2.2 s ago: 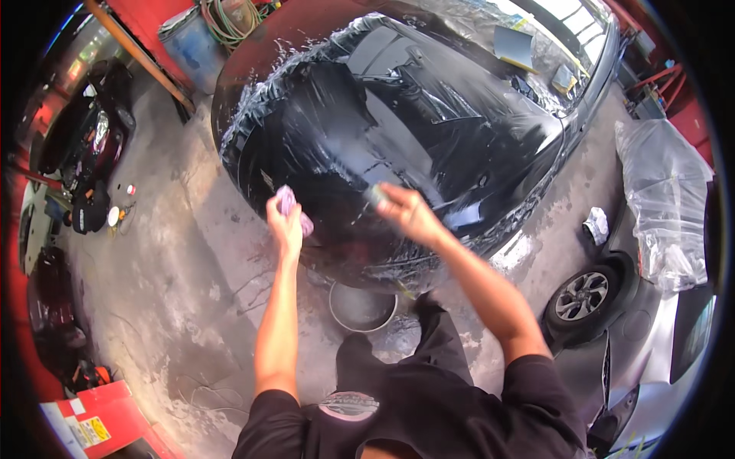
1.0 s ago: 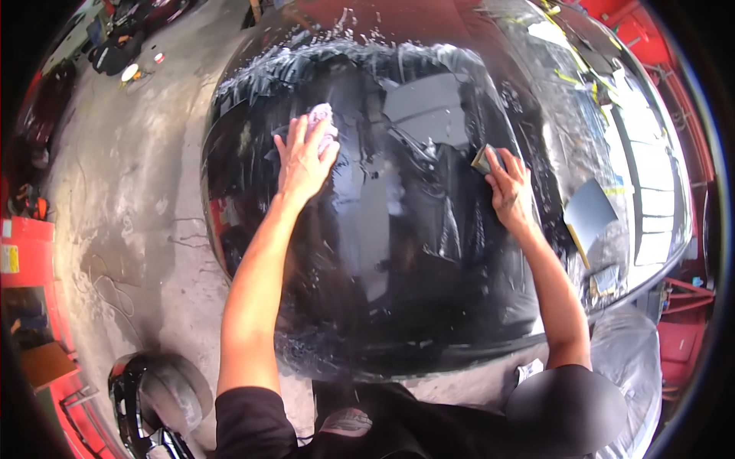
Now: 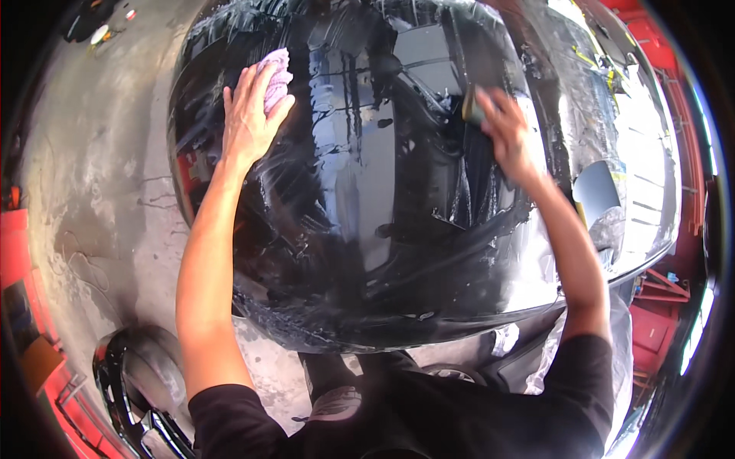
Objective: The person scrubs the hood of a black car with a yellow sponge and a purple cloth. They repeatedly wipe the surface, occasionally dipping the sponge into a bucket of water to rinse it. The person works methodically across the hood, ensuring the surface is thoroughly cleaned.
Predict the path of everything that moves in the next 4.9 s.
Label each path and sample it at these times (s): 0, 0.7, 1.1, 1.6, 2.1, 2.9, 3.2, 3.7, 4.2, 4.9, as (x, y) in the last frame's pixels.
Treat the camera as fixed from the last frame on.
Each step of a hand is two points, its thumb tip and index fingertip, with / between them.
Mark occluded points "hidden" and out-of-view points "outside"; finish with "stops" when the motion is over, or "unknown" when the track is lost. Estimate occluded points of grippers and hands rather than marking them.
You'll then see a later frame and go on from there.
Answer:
purple cloth: (274, 79) (276, 71) (273, 69) (271, 67) (275, 66) (262, 72) (267, 70) (267, 70) (262, 72) (257, 74)
yellow and gray sponge: (473, 106) (453, 3) (447, 2) outside outside (379, 103) outside outside outside (461, 83)
left hand: (287, 99)/(271, 64) (294, 94)/(275, 55) (290, 91)/(272, 53) (291, 90)/(270, 52) (293, 87)/(273, 49) (283, 93)/(261, 59) (286, 90)/(265, 55) (286, 88)/(266, 54) (282, 93)/(261, 58) (274, 95)/(252, 59)
right hand: (489, 113)/(478, 84) (460, 8)/outside (456, 10)/outside outside outside (407, 112)/(369, 86) outside outside outside (475, 100)/(463, 68)

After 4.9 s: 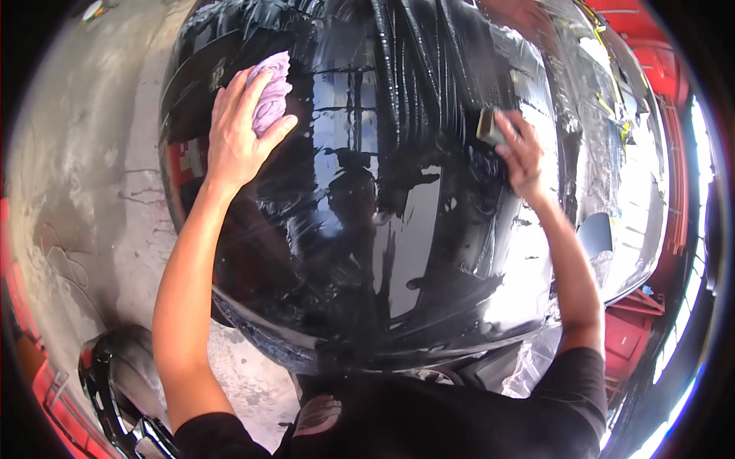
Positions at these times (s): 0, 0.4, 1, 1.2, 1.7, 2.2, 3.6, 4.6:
purple cloth: (270, 93) (252, 102) (262, 91) (274, 87) (270, 86) (271, 85) (273, 81) (264, 85)
yellow and gray sponge: (490, 126) (483, 84) (523, 131) (512, 24) (519, 31) (524, 39) (546, 48) (532, 35)
left hand: (290, 120)/(266, 73) (273, 126)/(252, 81) (280, 115)/(263, 69) (285, 112)/(272, 66) (284, 115)/(268, 64) (286, 117)/(270, 65) (287, 111)/(272, 60) (283, 116)/(261, 64)
right hand: (500, 145)/(497, 113) (492, 99)/(489, 69) (532, 149)/(531, 117) (514, 34)/(515, 16) (520, 37)/(523, 20) (526, 45)/(531, 29) (548, 50)/(551, 40) (537, 40)/(541, 29)

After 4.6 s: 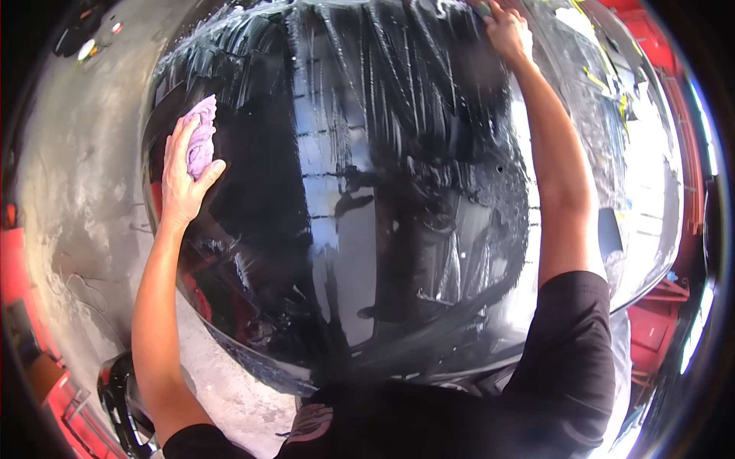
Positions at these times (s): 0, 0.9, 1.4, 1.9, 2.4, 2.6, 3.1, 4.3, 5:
purple cloth: (200, 137) (205, 132) (203, 134) (202, 134) (205, 130) (187, 150) (186, 151) (206, 130) (194, 146)
yellow and gray sponge: (482, 10) (485, 9) (486, 16) (496, 18) (500, 16) (488, 97) (476, 100) (467, 12) (443, 46)
left hand: (222, 162)/(194, 118) (225, 163)/(196, 118) (225, 161)/(197, 115) (224, 160)/(196, 115) (222, 153)/(198, 111) (208, 173)/(179, 133) (211, 173)/(181, 131) (229, 157)/(200, 110) (219, 169)/(188, 127)
right hand: (488, 14)/(491, 1) (489, 23)/(487, 6) (493, 27)/(487, 4) (496, 23)/(496, 4) (503, 19)/(505, 8) (493, 102)/(488, 69) (485, 104)/(477, 70) (477, 30)/(473, 8) (450, 61)/(441, 32)

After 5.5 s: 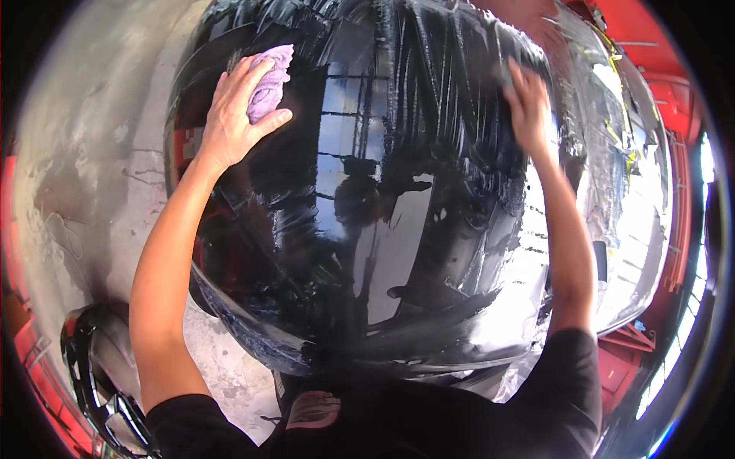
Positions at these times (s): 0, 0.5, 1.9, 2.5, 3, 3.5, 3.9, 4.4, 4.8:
purple cloth: (268, 83) (266, 84) (278, 75) (269, 84) (265, 84) (264, 85) (282, 75) (276, 77) (286, 71)
yellow and gray sponge: (504, 75) (493, 70) (462, 10) (436, 59) (464, 74) (484, 88) (514, 41) (522, 50) (543, 51)
left hand: (285, 112)/(271, 60) (282, 112)/(268, 62) (297, 106)/(280, 53) (287, 112)/(269, 60) (286, 113)/(266, 60) (282, 114)/(267, 61) (300, 112)/(285, 58) (292, 114)/(279, 61) (300, 107)/(289, 51)
right hand: (509, 89)/(509, 61) (499, 82)/(500, 54) (460, 10)/outside (448, 77)/(439, 44) (472, 93)/(467, 61) (491, 105)/(489, 74) (514, 48)/(515, 27) (523, 59)/(525, 40) (549, 59)/(553, 43)

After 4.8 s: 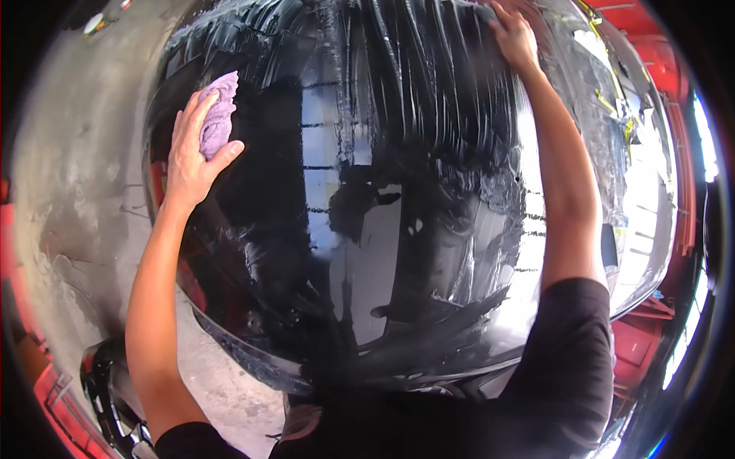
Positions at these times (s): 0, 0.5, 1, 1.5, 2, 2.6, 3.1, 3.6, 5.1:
purple cloth: (217, 114) (216, 114) (214, 116) (213, 116) (209, 119) (206, 126) stops
yellow and gray sponge: (486, 15) (493, 19) (502, 24) (488, 14) (496, 21) (432, 35) (380, 18) (354, 15) (312, 48)
left hand: (240, 145)/(215, 93) (237, 144)/(213, 93) (234, 146)/(210, 95) (233, 146)/(208, 96) (229, 146)/(204, 99) (231, 152)/(201, 105) stops
right hand: (494, 21)/(495, 3) (499, 26)/(500, 7) (508, 36)/(507, 17) (492, 15)/outside (497, 21)/(499, 11) (440, 45)/(432, 17) (392, 31)/(381, 5) (368, 24)/outside (332, 61)/(309, 33)

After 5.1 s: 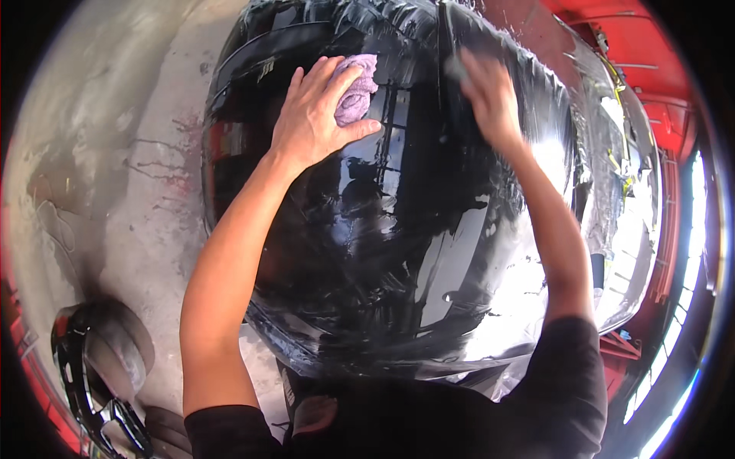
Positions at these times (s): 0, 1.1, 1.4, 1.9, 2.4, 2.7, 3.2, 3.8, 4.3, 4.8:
purple cloth: (355, 88) (364, 89) (364, 87) (364, 88) (360, 87) (373, 86) (375, 87) (376, 85) (376, 88) (370, 87)
yellow and gray sponge: (456, 67) (486, 127) (483, 49) (499, 71) (513, 86) (534, 66) (476, 23) (455, 1) (464, 14) (476, 29)
left hand: (374, 127)/(357, 68) (382, 127)/(368, 67) (382, 126)/(368, 67) (382, 126)/(366, 68) (379, 124)/(366, 67) (388, 123)/(376, 66) (395, 126)/(381, 68) (392, 121)/(379, 64) (395, 128)/(382, 68) (385, 122)/(375, 66)
right hand: (465, 85)/(461, 54) (497, 142)/(492, 113) (491, 61)/(486, 35) (504, 81)/(503, 57) (519, 101)/(521, 74) (538, 78)/(539, 57) (483, 32)/(481, 9) (461, 12)/outside (469, 25)/(467, 3) (480, 34)/(480, 14)

